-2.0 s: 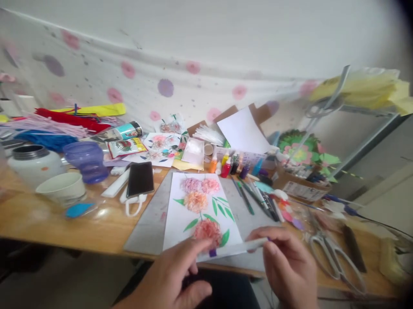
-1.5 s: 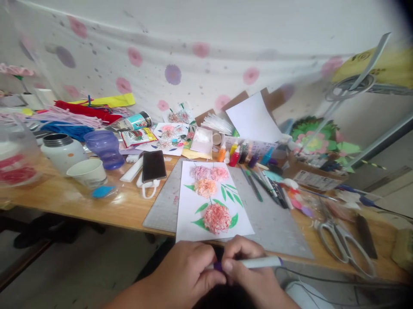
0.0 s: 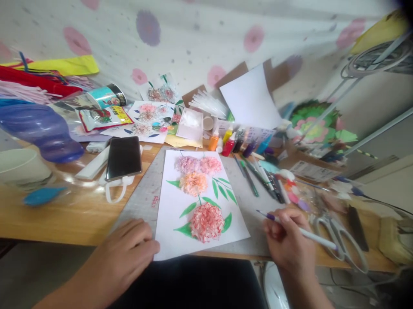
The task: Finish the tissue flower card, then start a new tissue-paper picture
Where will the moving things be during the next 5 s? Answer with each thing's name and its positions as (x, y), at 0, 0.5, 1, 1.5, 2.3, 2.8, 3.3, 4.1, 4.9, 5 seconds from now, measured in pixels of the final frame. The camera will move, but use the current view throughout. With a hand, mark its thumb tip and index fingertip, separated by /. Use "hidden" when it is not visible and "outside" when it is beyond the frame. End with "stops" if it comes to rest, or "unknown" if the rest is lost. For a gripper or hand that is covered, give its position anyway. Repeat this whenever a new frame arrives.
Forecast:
white marker with purple trim: (299, 230) (319, 238) (250, 244) (213, 224) (268, 207) (302, 197) (286, 207) (232, 238) stops
tissue flower card: (199, 201) (210, 195) (210, 196) (207, 196) stops
left hand: (151, 246)/(152, 257) (186, 241)/(187, 257) (198, 264)/(202, 248) (190, 252)/(190, 230) (190, 250)/(191, 227) (190, 247)/(191, 226) (189, 247)/(190, 227) (191, 252)/(190, 230) stops
right hand: (279, 213)/(283, 220) (297, 214)/(302, 221) (230, 234)/(230, 220) (193, 215)/(197, 214) unknown

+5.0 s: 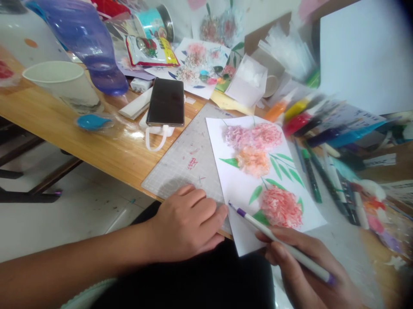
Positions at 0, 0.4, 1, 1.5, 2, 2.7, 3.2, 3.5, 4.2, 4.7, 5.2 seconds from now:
white marker with purple trim: (283, 245) (283, 245) (288, 244) (285, 242) (289, 242) (291, 242) (290, 242) (289, 243) (290, 243) (306, 250) (297, 248)
left hand: (224, 231)/(225, 210) (224, 231)/(223, 210) (224, 233)/(224, 210) (224, 233)/(224, 211) (224, 232)/(224, 210) (223, 233)/(223, 211) (225, 232)/(223, 211) (224, 233)/(224, 211) (224, 232)/(223, 211) (223, 234)/(225, 213) (222, 237)/(228, 221)
right hand: (273, 247)/(273, 237) (274, 245)/(274, 237) (278, 243)/(278, 235) (275, 243)/(276, 233) (278, 240)/(278, 234) (281, 239)/(280, 233) (280, 241)/(280, 235) (279, 244)/(278, 237) (281, 241)/(281, 236) (291, 244)/(293, 241) unknown

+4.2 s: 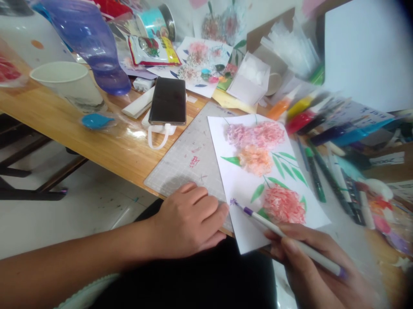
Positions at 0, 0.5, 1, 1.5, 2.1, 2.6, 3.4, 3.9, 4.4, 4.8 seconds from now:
white marker with purple trim: (293, 241) (309, 249) (300, 246) (293, 244) (296, 249) (297, 249) (299, 248) (298, 248) (299, 247) (299, 244)
left hand: (226, 229)/(225, 209) (225, 231)/(227, 211) (224, 235)/(230, 219) stops
right hand: (284, 239)/(283, 234) (294, 243)/(295, 239) unknown

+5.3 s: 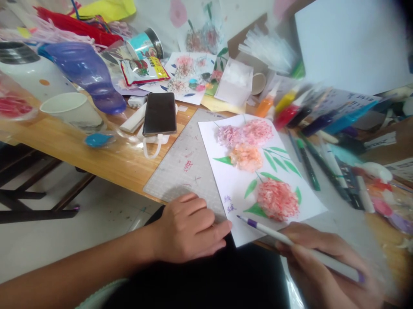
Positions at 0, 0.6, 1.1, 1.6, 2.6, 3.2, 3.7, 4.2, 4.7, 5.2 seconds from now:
white marker with purple trim: (303, 249) (300, 245) (297, 243) (300, 252) (308, 253) (337, 256) outside outside outside outside
marker cap: hidden hidden hidden hidden hidden (207, 213) (208, 300) outside outside (234, 280)
left hand: (222, 239)/(228, 224) (221, 235)/(227, 224) (221, 235)/(228, 224) (222, 235)/(228, 224) (220, 234)/(227, 224) (208, 222)/(230, 198) (210, 308)/(247, 288) outside outside outside/(235, 272)
right hand: (291, 246)/(293, 245) (288, 242)/(290, 239) (289, 241)/(290, 238) (288, 249)/(289, 246) (294, 249)/(296, 247) (342, 264)/(344, 255) outside outside outside outside/(291, 276)

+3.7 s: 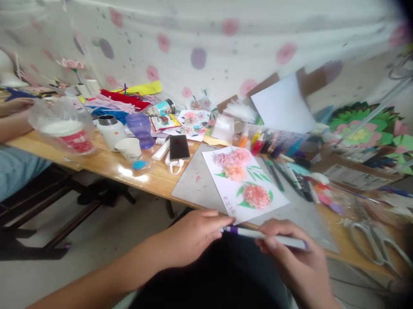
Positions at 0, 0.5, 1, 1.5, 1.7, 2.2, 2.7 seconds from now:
white marker with purple trim: (268, 238) (265, 271) (268, 261) (255, 232) (298, 179) hidden hidden
marker cap: (220, 230) (217, 261) (227, 256) (232, 221) (287, 170) hidden hidden
left hand: (221, 233)/(238, 222) (226, 270)/(224, 272) (238, 263)/(245, 246) (234, 235)/(232, 220) (233, 232)/(229, 231) (237, 226)/(235, 226) (238, 216)/(235, 223)
right hand: (266, 237)/(266, 235) (264, 277)/(262, 271) (270, 259)/(266, 261) (278, 235)/(263, 227) (302, 181)/(291, 180) unknown

